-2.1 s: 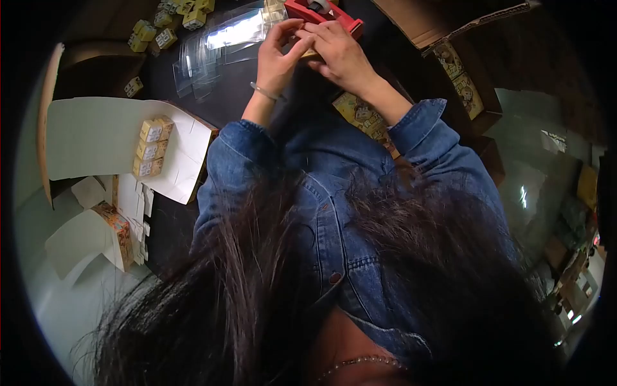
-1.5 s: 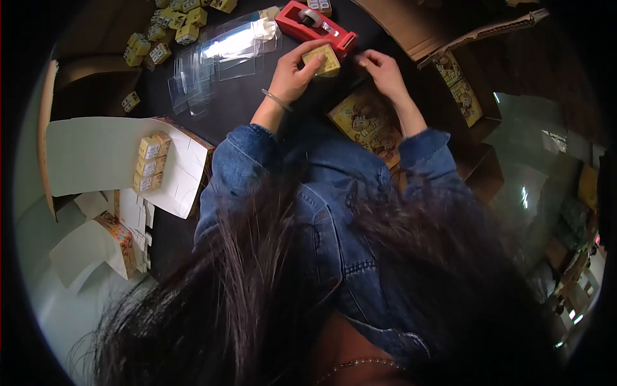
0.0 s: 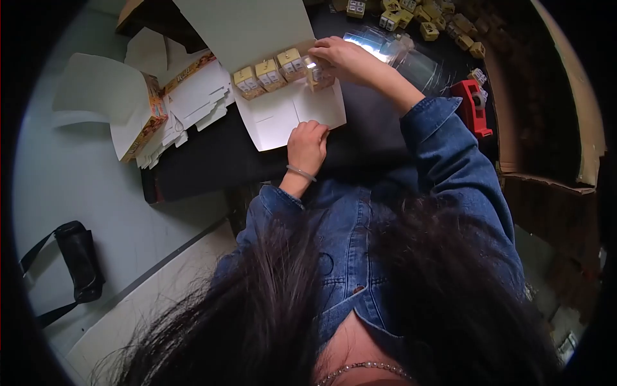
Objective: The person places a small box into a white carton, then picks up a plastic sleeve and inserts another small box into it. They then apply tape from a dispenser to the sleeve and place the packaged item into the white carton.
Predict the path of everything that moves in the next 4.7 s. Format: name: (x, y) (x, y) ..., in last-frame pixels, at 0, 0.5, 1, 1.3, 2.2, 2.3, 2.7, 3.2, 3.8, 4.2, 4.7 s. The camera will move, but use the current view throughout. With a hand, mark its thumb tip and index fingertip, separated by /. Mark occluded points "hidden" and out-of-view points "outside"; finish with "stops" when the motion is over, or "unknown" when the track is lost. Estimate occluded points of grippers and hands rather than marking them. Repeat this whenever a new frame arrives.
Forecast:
yellow boxes packaged in clear sleeve: (319, 72) (313, 58) stops
clear plastic sleeve: hidden (421, 75) (420, 82) (422, 101) (429, 141) (428, 142) (422, 143) (418, 144) (407, 142) (412, 137) (414, 128)
left hand: (327, 131)/(327, 129) (332, 135)/(329, 128) (395, 153)/(397, 146) (396, 144)/(393, 124) (420, 157)/(405, 102) (417, 140)/(401, 102) (408, 160)/(397, 117) (405, 161)/(395, 121) (398, 153)/(383, 113) (405, 147)/(389, 109) (381, 102)/(385, 107)
right hand: (327, 67)/(309, 50) (330, 55)/(336, 30) (416, 86)/(431, 67) (410, 90)/(417, 88) (408, 134)/(402, 131) (410, 131)/(400, 129) (414, 130)/(406, 113) (414, 122)/(405, 115) (406, 131)/(399, 123) (410, 128)/(415, 106) (432, 86)/(431, 71)

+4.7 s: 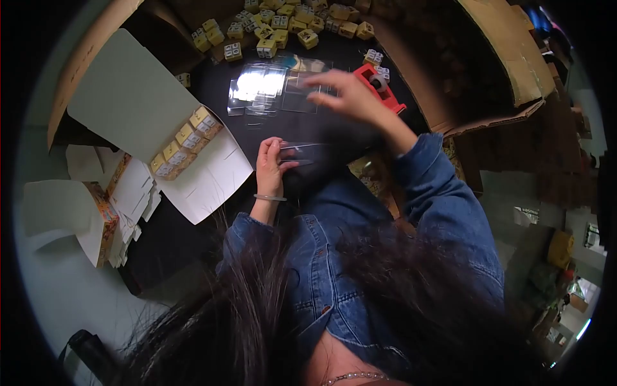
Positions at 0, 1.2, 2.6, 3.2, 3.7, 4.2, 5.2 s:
clear plastic sleeve: (301, 154) (321, 170) (302, 182) (298, 156) (292, 170) (294, 169) (301, 146)
small yellow printed box: hidden (333, 117) (315, 164) (347, 174) (319, 166) (306, 165) (297, 148)
left hand: (273, 138)/(282, 139) (300, 145)/(314, 144) (324, 192)/(303, 161) (253, 152)/(273, 144) (255, 157)/(271, 139) (260, 168)/(258, 141) (303, 160)/(285, 140)
right hand: (310, 100)/(305, 84) (344, 125)/(329, 100) (324, 150)/(309, 150) (364, 176)/(338, 146) (328, 172)/(321, 141) (315, 177)/(315, 151) (312, 24)/(308, 15)

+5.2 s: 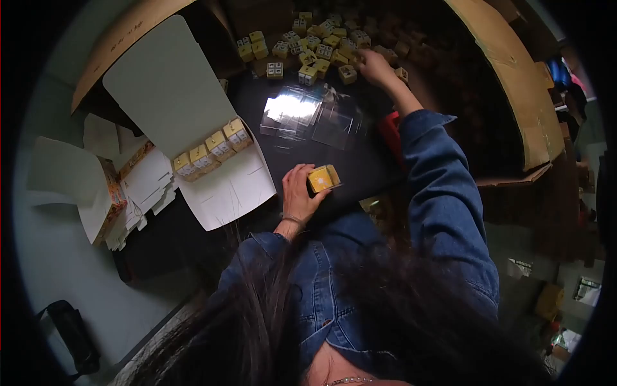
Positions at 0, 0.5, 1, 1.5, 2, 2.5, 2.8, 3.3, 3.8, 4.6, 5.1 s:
clear plastic sleeve: (325, 179) (329, 182) (327, 180) (326, 179) (326, 179) (327, 179) (327, 179) (327, 181) (330, 183) (322, 192) (324, 191)
small yellow cube with white keys: (355, 58) (346, 54) (362, 159) (357, 166) (350, 174) (354, 181) (356, 175) (356, 170) (330, 181) (321, 191) (324, 190)
left hand: (324, 192)/(312, 170) (324, 193)/(315, 170) (329, 195)/(317, 169) (328, 194)/(316, 171) (328, 194)/(315, 171) (328, 193)/(315, 171) (328, 194)/(315, 170) (328, 195)/(316, 170) (330, 198)/(319, 174) (327, 190)/(333, 172) (330, 202)/(327, 177)
right hand: (355, 62)/(353, 52) (344, 60)/(349, 44) (352, 168)/(371, 154) (363, 179)/(362, 152) (354, 175)/(348, 160) (357, 193)/(356, 171) (353, 190)/(352, 176) (349, 172)/(353, 154) (338, 184)/(331, 166) (337, 200)/(328, 192) (327, 189)/(321, 180)

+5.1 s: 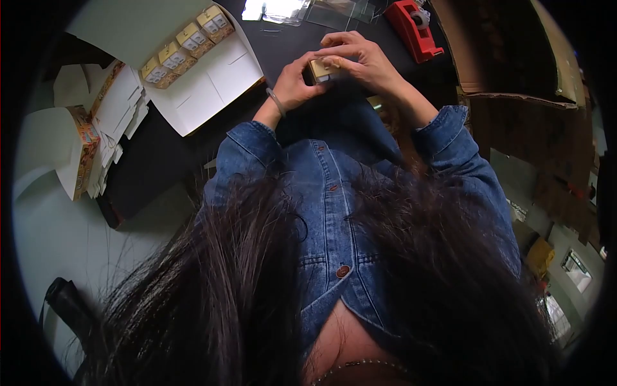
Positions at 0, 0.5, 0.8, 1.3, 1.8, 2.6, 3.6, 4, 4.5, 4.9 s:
clear plastic sleeve: (323, 69) (322, 57) (351, 50) (402, 50) (400, 51) (389, 61) (403, 50) (402, 47) (360, 65) (203, 67)
small yellow printed box: hidden hidden hidden hidden hidden (395, 58) (414, 49) (411, 45) (370, 75) (197, 84)
small yellow cube with white keys: (323, 69) (321, 53) (352, 49) (405, 48) (404, 48) (405, 64) hidden hidden (356, 56) (198, 61)
left hand: (330, 84)/(326, 57) (334, 72)/(314, 42) (358, 56)/(346, 29) (421, 58)/(420, 45) (424, 57)/(423, 44) (383, 26)/(399, 32) (427, 47)/(426, 43) (418, 42)/(418, 39) (347, 43)/(361, 44) (200, 119)/(194, 116)
right hand: (328, 63)/(319, 54) (318, 60)/(343, 35) (364, 61)/(361, 27) (432, 43)/(429, 45) (434, 62)/(428, 62) (407, 67)/(410, 57) (429, 68)/(425, 66) (420, 58)/(426, 52) (374, 85)/(385, 58) (202, 84)/(185, 52)

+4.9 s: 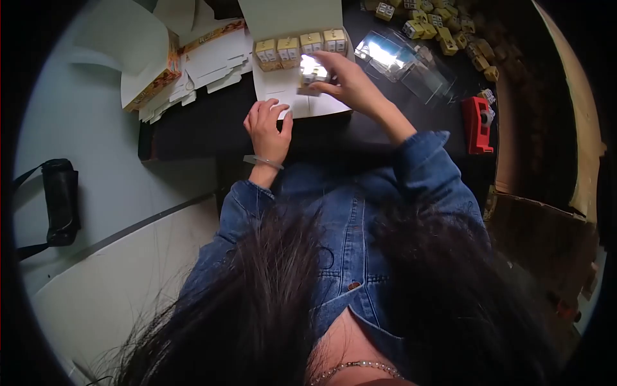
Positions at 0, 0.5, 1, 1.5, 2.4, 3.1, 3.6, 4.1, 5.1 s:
clear plastic sleeve: (312, 74) (272, 72) stops
small yellow cube with white keys: (313, 68) (270, 68) stops
clear plastic sleeve: (427, 81) (426, 74) (386, 121) (397, 134) (405, 135) (410, 126) (424, 125) (435, 125) (408, 142)
left hand: (292, 114)/(288, 109) (322, 124)/(322, 118) (387, 135)/(401, 110) (388, 167)/(393, 124) (399, 159)/(398, 107) (404, 144)/(392, 98) (397, 102)/(400, 109) (406, 114)/(406, 110) (380, 99)/(397, 121)
right hand: (313, 88)/(314, 55) (416, 78)/(436, 68) (400, 119)/(409, 106) (409, 137)/(407, 129) (411, 131)/(406, 111) (409, 130)/(414, 107) (464, 81)/(466, 70) (516, 67)/(519, 62) (460, 156)/(454, 118)

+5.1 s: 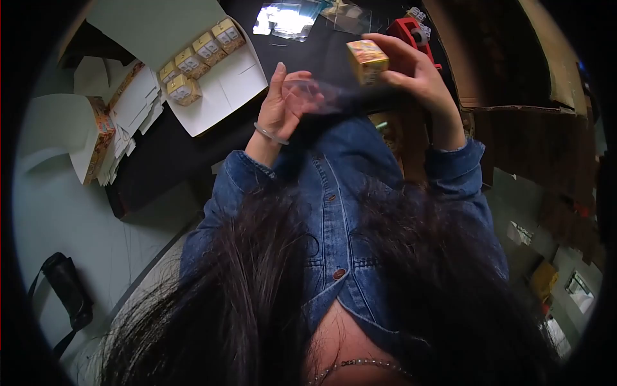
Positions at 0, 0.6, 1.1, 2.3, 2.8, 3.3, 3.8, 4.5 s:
clear plastic sleeve: (313, 96) (302, 87) (303, 95) (318, 62) (317, 59) (316, 69) (314, 77) (314, 75)
small yellow printed box: (367, 61) (327, 78) (320, 94) (313, 64) (311, 62) (311, 72) (310, 80) hidden
small yellow cube with white keys: hidden hidden hidden outside outside (333, 49) (332, 38) (309, 74)
left hand: (278, 66)/(309, 78) (260, 76)/(282, 64) (260, 85)/(275, 69) (321, 74)/(305, 53) (321, 71)/(304, 50) (320, 82)/(305, 61) (317, 89)/(307, 67) (311, 63)/(315, 48)
right hand: (381, 85)/(360, 47) (332, 95)/(339, 66) (330, 101)/(329, 87) outside outside (331, 59)/(324, 40) (331, 45)/(325, 28) (332, 70)/(324, 52)

